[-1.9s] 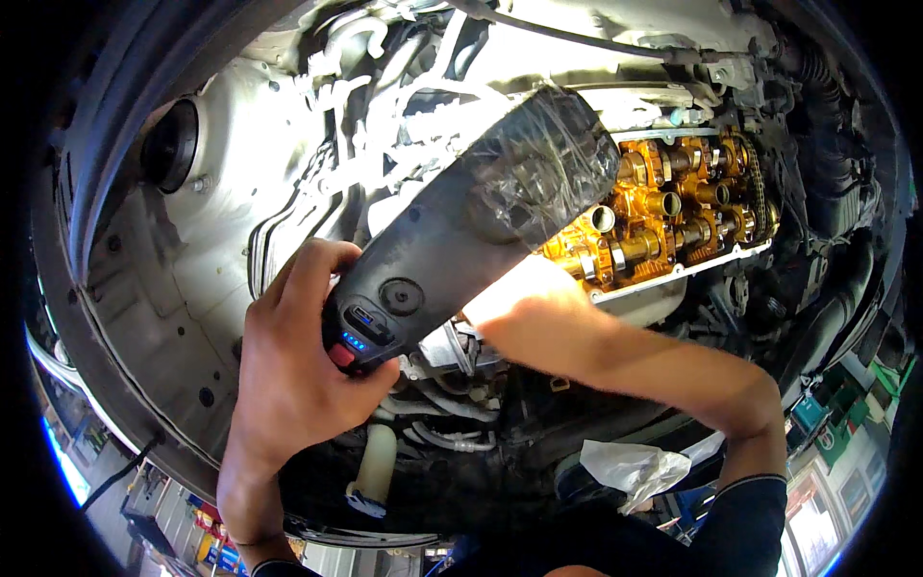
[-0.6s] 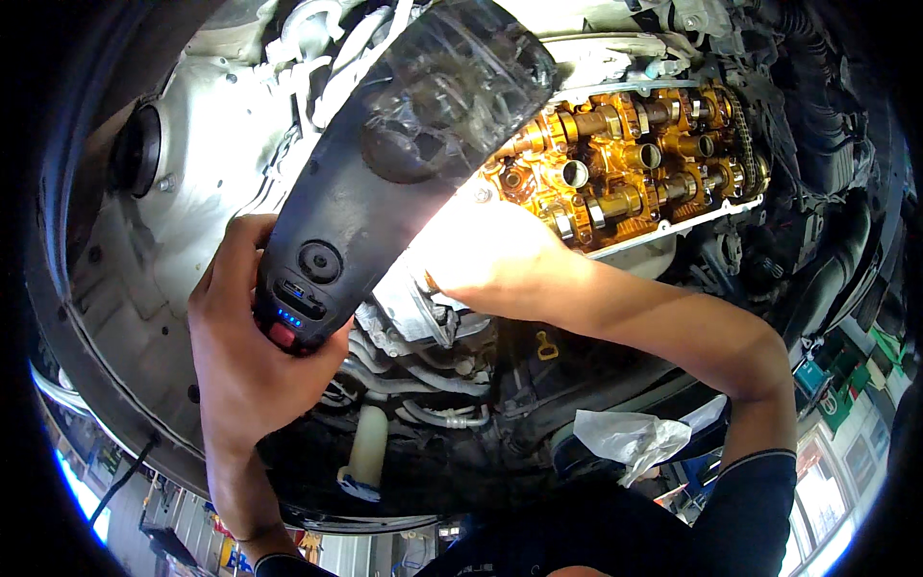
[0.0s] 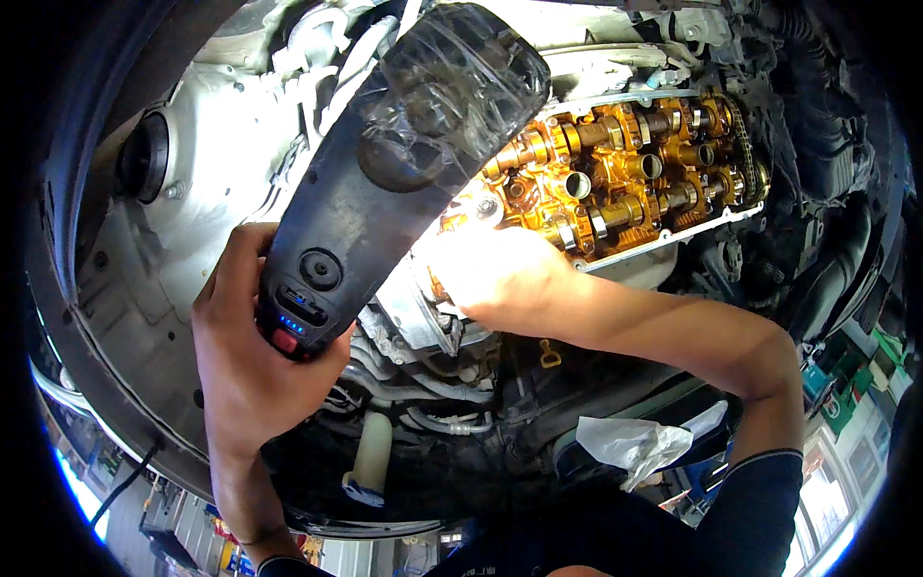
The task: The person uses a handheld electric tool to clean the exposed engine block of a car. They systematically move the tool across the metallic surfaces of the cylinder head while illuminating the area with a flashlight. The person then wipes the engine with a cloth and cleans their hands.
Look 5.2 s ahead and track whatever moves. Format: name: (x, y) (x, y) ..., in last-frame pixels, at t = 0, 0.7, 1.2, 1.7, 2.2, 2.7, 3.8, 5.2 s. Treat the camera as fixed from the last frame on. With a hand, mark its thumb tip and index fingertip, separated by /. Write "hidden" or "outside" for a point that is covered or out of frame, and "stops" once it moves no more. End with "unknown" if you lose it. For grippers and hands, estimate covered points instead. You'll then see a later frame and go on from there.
black and red handheld work light: (392, 183) (382, 183) (382, 185) (379, 189) (365, 189) (384, 190) (403, 193) (404, 192)
right hand: (458, 286)/(447, 268) (414, 211)/(386, 192) (422, 213)/(394, 197) (427, 214)/(401, 206) (422, 216)/(376, 201) (425, 210)/(387, 194) (459, 224)/(450, 207) (475, 285)/(460, 264)

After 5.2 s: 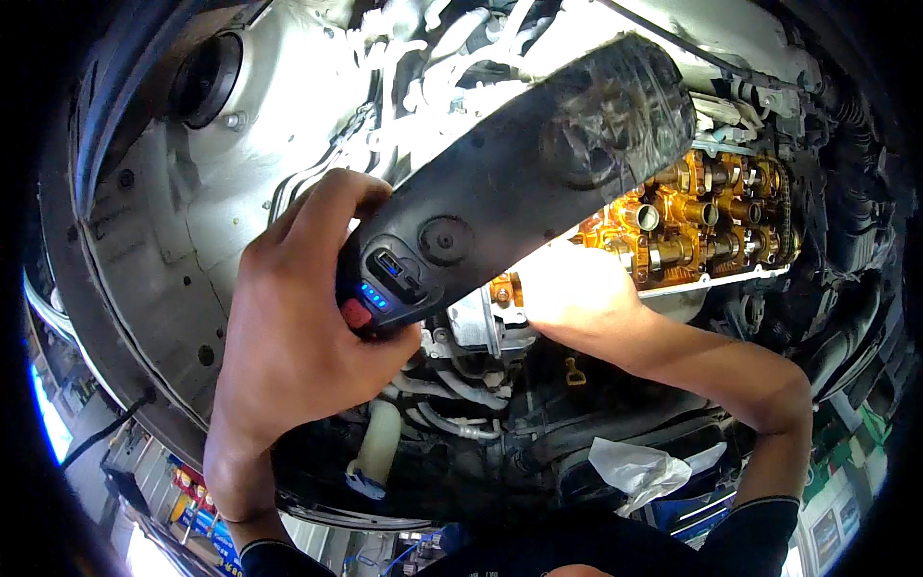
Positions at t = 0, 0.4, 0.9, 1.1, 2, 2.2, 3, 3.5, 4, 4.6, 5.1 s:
black and red handheld work light: (516, 185) (513, 184) (512, 181) (508, 179) (513, 184) (512, 176) (498, 168) (495, 170) (493, 169) (494, 169) (502, 172)
left hand: (389, 294)/(382, 206) (392, 293)/(382, 209) (389, 289)/(379, 208) (387, 289)/(377, 208) (387, 295)/(374, 210) (389, 287)/(375, 205) (386, 284)/(372, 201) (388, 283)/(372, 199) (382, 281)/(368, 197) (383, 282)/(367, 194) (383, 284)/(368, 203)
right hand: (531, 292)/(521, 268) (536, 288)/(528, 263) (529, 271)/(524, 250) (520, 271)/(522, 252) (491, 255)/(499, 244) (494, 248)/(500, 235) (531, 133)/(533, 140) (516, 127)/(517, 127) (524, 175)/(522, 165) (522, 261)/(513, 243) (501, 267)/(507, 257)

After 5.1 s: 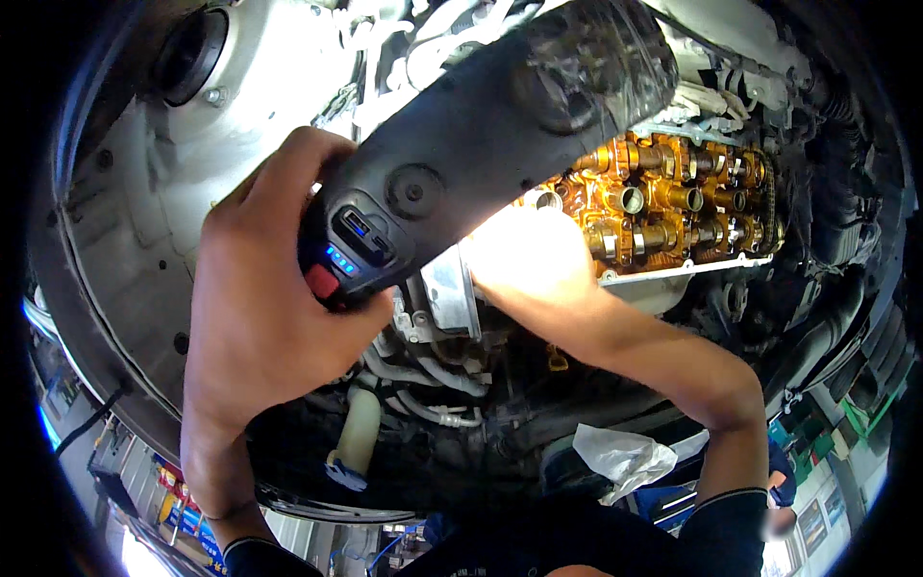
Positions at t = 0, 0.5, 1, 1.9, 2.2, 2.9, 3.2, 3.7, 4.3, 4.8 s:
black and red handheld work light: (487, 144) (479, 139) (478, 142) (491, 153) (491, 157) (477, 134) (519, 173) (630, 484) (644, 440) (638, 425)
thin metal scraper blade: hidden hidden hidden hidden hidden (630, 227) (672, 387) (635, 474) (668, 478) (648, 444)
left hand: (361, 260)/(348, 174) (359, 262)/(346, 173) (356, 258)/(346, 171) (361, 268)/(353, 180) (364, 268)/(351, 179) (368, 264)/(349, 174) (419, 309)/(397, 217) (572, 524)/(579, 497) (596, 476)/(607, 440) (593, 466)/(602, 428)
right hand: (482, 248)/(488, 238) (479, 236)/(483, 226) (493, 247)/(493, 230) (518, 275)/(516, 262) (503, 274)/(499, 258) (659, 259)/(648, 234) (693, 404)/(683, 400) (642, 476)/(631, 477) (660, 488)/(664, 472) (636, 458)/(645, 445)

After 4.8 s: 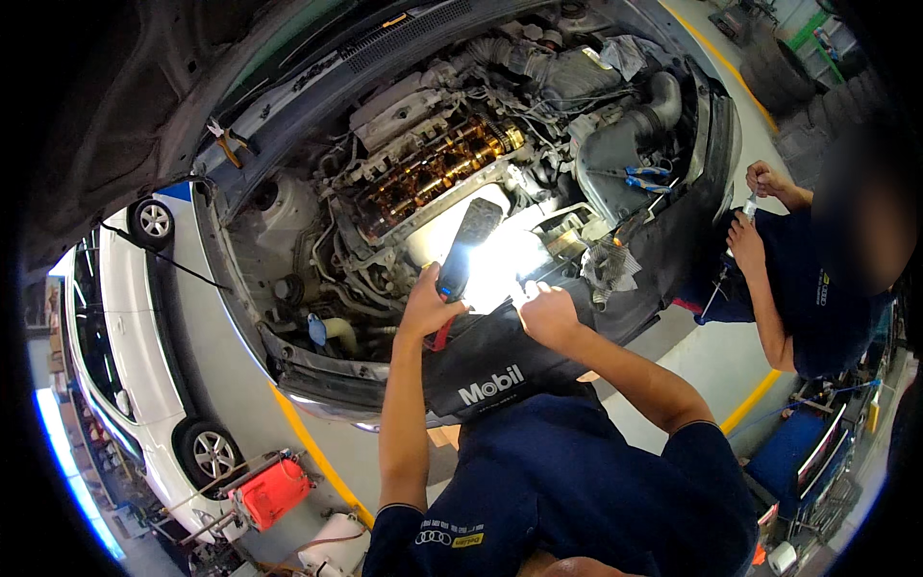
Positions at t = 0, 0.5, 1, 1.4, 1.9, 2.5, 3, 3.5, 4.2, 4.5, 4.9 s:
black and red handheld work light: (464, 255) (458, 253) (464, 248) (439, 280) (566, 251) (634, 198) (599, 150) (585, 105) (572, 102) stops
thin metal scraper blade: (522, 287) (531, 298) (576, 354) (583, 328) (593, 266) (600, 198) hidden hidden hidden hidden hidden
left hand: (463, 303)/(441, 266) (461, 301)/(452, 273) (465, 295)/(449, 271) (470, 329)/(439, 314) (595, 313)/(561, 292) (611, 232)/(611, 223) (590, 169)/(592, 167) (533, 147)/(527, 148) (547, 156)/(542, 146) (550, 154)/(542, 140) (545, 155)/(537, 139)
right hand: (528, 307)/(521, 289) (534, 313)/(531, 295) (589, 372)/(593, 352) (584, 334)/(576, 332) (584, 324)/(570, 288) (621, 235)/(619, 219) (596, 182)/(591, 165) (588, 125)/(589, 122) (576, 124)/(577, 118) stops

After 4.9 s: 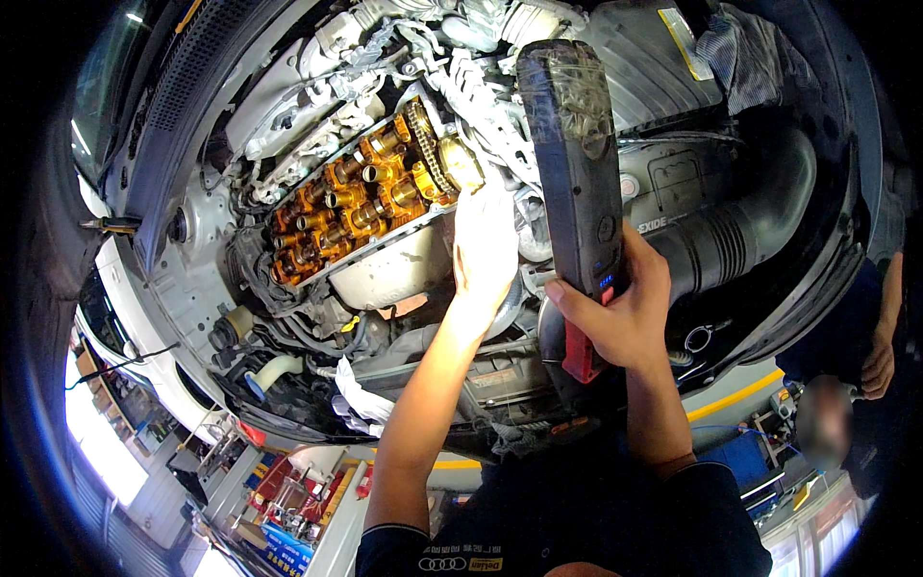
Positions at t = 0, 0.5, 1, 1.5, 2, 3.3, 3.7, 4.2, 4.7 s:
left hand: (511, 219)/(504, 187) (503, 206)/(500, 182) (519, 222)/(518, 202) (511, 231)/(507, 210) (503, 214)/(498, 188) (503, 217)/(505, 195) (505, 216)/(505, 193) (501, 210)/(499, 187) (492, 199)/(490, 178)

